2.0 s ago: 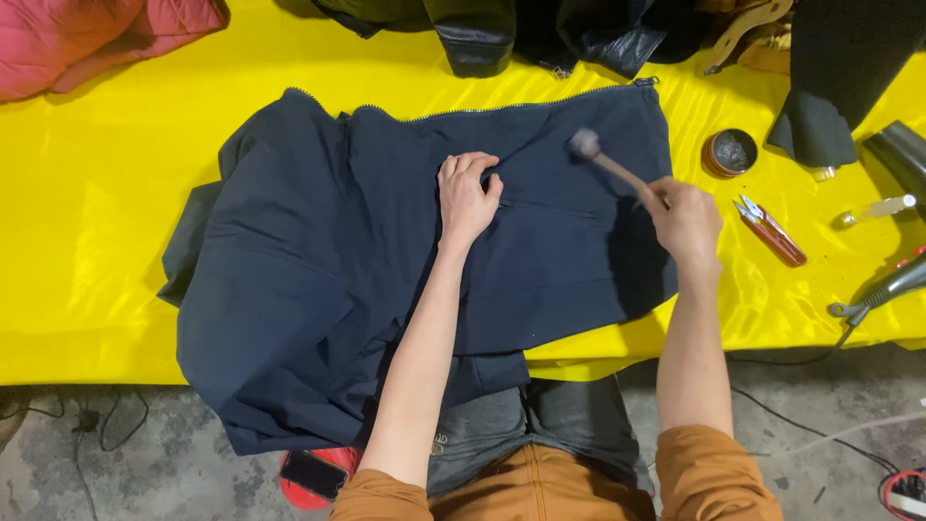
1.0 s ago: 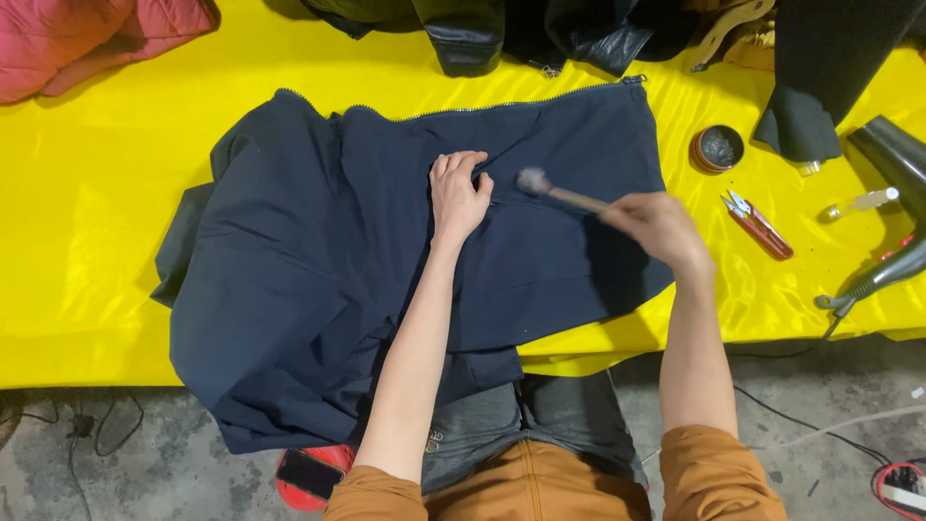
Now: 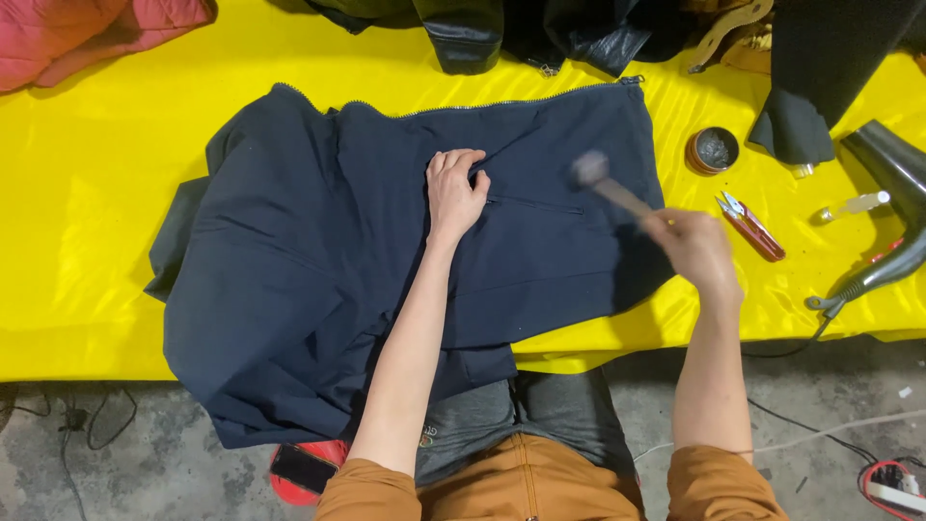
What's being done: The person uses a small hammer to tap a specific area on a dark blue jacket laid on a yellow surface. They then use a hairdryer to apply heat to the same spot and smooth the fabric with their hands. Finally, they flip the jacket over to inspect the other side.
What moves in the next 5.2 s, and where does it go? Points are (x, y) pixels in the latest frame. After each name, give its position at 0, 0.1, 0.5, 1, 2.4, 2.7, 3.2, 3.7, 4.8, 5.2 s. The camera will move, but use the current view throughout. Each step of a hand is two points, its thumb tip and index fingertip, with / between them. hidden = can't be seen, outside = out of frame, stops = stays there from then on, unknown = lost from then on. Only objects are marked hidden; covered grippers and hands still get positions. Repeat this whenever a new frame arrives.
small wooden hammer with padded gray head: (631, 203) (610, 210) (640, 179) (640, 183) (576, 182) (580, 170) (738, 181) (729, 187) (749, 187) (729, 187)
right hand: (648, 221)/(648, 218) (640, 225)/(640, 222) (649, 215)/(651, 211) (645, 214)/(647, 211) (585, 201)/(591, 201) (591, 190)/(595, 190) (746, 201)/(748, 199) (741, 203)/(739, 202) (745, 208)/(747, 209) (738, 206)/(735, 211)

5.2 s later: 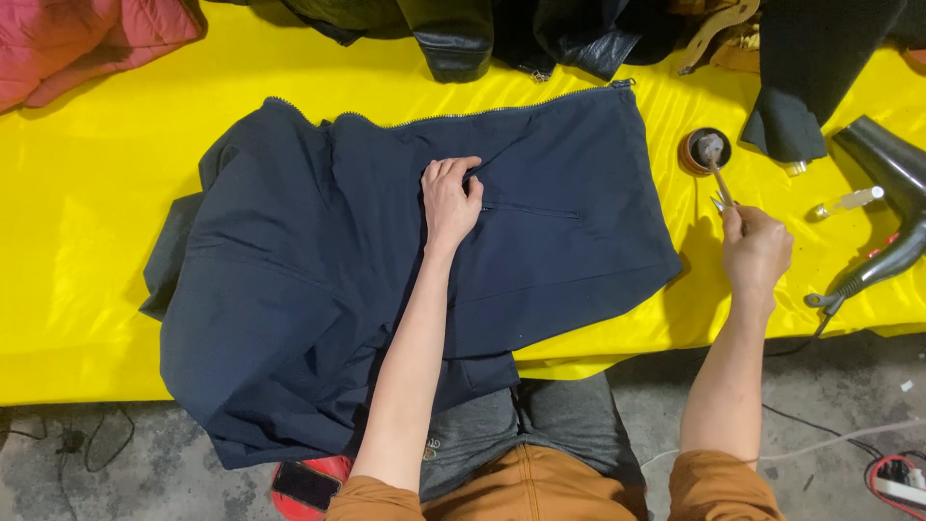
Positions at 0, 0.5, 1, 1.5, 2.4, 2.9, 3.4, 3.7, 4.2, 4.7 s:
small wooden hammer with padded gray head: (725, 191) (718, 191) (565, 201) (560, 201) (620, 190) (626, 194) (637, 200) (575, 210) (546, 198) (552, 202)
right hand: (734, 210)/(731, 215) (728, 209)/(718, 226) (600, 203)/(590, 197) (586, 210)/(578, 200) (641, 210)/(637, 196) (645, 218)/(640, 203) (658, 219)/(655, 208) (608, 222)/(601, 212) (575, 210)/(571, 202) (578, 215)/(572, 204)

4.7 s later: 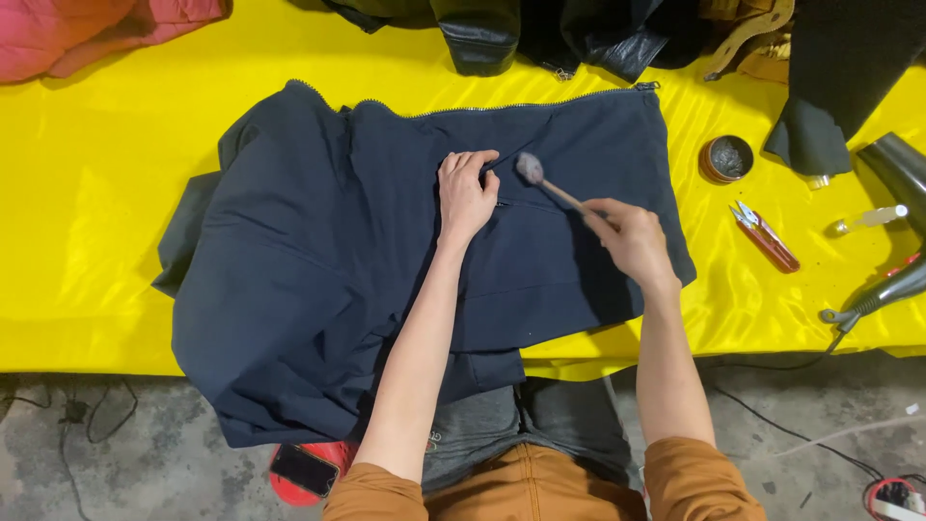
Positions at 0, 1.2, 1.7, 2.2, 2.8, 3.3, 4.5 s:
small wooden hammer with padded gray head: (569, 198) (574, 196) (616, 202) (630, 209) (573, 193) (570, 188) (766, 194)
right hand: (594, 212)/(589, 201) (608, 204)/(601, 194) (644, 213)/(638, 201) (656, 228)/(651, 217) (603, 205)/(601, 198) (598, 199)/(595, 192) (769, 210)/(771, 211)

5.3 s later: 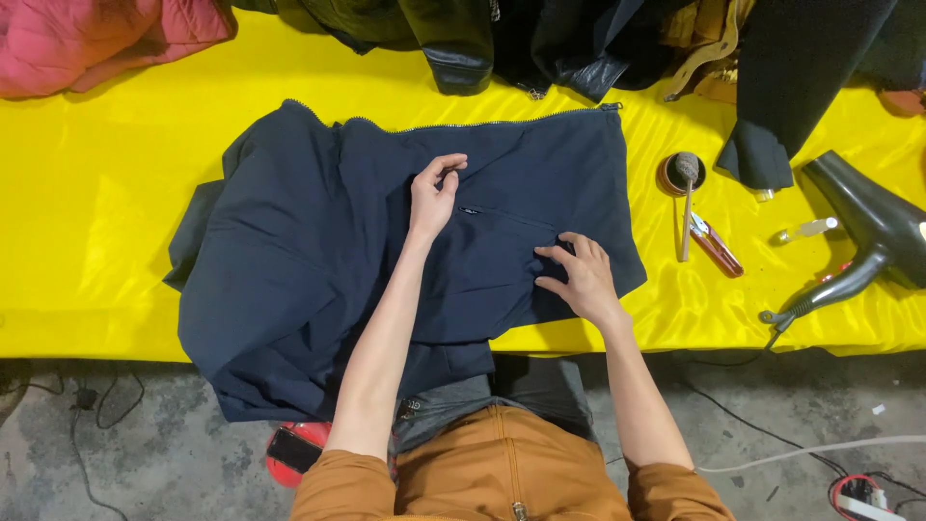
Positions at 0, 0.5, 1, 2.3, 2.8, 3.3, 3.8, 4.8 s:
black and gold hair dryer: (880, 226) (880, 226) (880, 226) (883, 234) (831, 181) (647, 215) (639, 225) (617, 214)
left hand: (453, 173)/(468, 156) (487, 150)/(472, 119) (482, 139)/(470, 149) (526, 120)/(515, 106) (568, 103)/(568, 86) (483, 176)/(473, 149) (473, 173)/(461, 154) (460, 170)/(458, 139)
right hand: (538, 280)/(538, 248) (586, 207)/(603, 187) (640, 207)/(650, 187) (848, 259)/(862, 274) (769, 235)/(769, 236) (613, 269)/(628, 247) (601, 278)/(619, 254) (594, 269)/(613, 247)

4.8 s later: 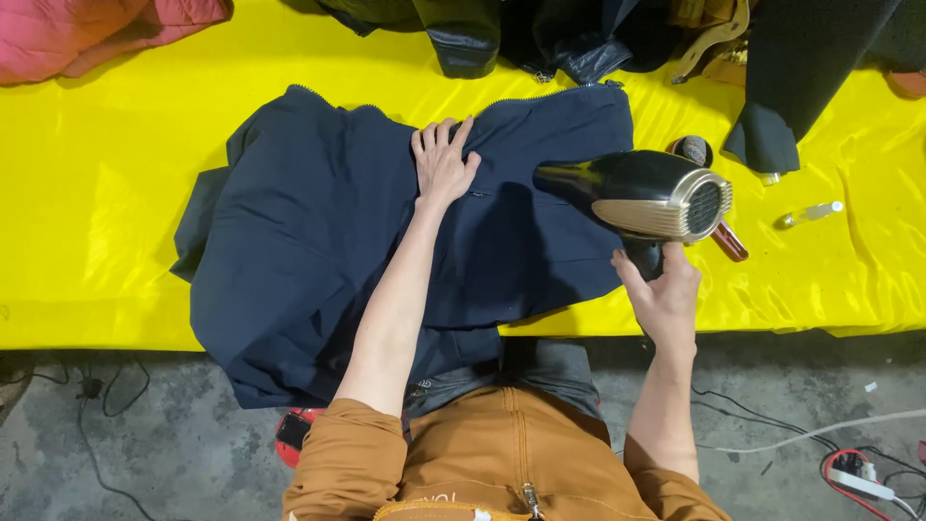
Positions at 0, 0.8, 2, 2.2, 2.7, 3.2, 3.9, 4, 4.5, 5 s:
black and gold hair dryer: (642, 195) (650, 185) (686, 203) (678, 199) (654, 202) (674, 210) (702, 194) (708, 192) (711, 193) (680, 194)
right hand: (618, 252)/(639, 229) (617, 242)/(638, 226) (651, 262)/(681, 237) (645, 267)/(670, 233) (622, 263)/(647, 230) (645, 269)/(667, 239) (665, 248)/(701, 233) (668, 243)/(703, 225) (664, 246)/(696, 231) (639, 253)/(665, 223)

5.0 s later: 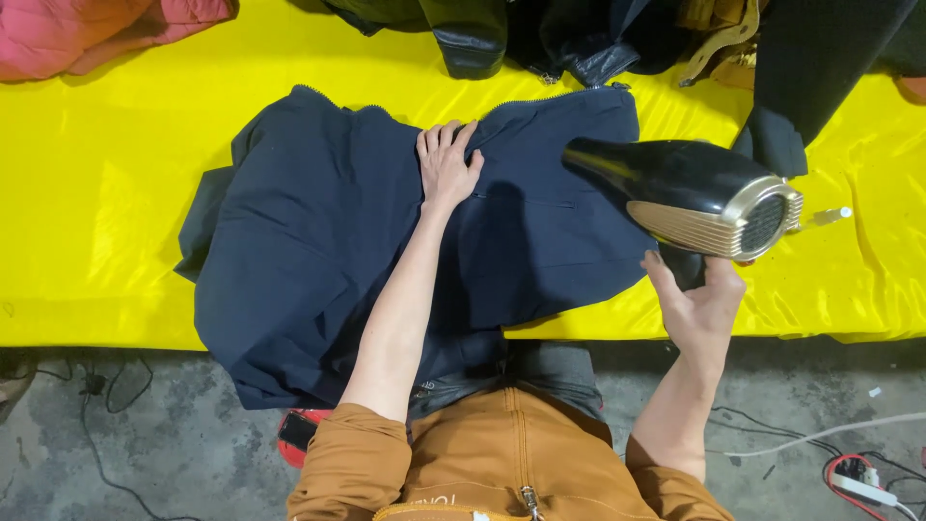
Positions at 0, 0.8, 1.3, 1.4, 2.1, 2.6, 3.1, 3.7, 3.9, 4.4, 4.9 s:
black and gold hair dryer: (692, 197) (676, 197) (685, 204) (687, 203) (682, 192) (677, 191) (657, 196) (697, 194) (713, 191) (670, 204) (692, 207)
right hand: (647, 255)/(675, 225) (646, 264)/(669, 232) (654, 268)/(682, 237) (660, 268)/(687, 239) (651, 254)/(676, 224) (640, 251)/(656, 225) (631, 260)/(645, 231) (657, 251)/(679, 224) (669, 247)/(698, 220) (634, 271)/(659, 238) (658, 275)/(680, 245)

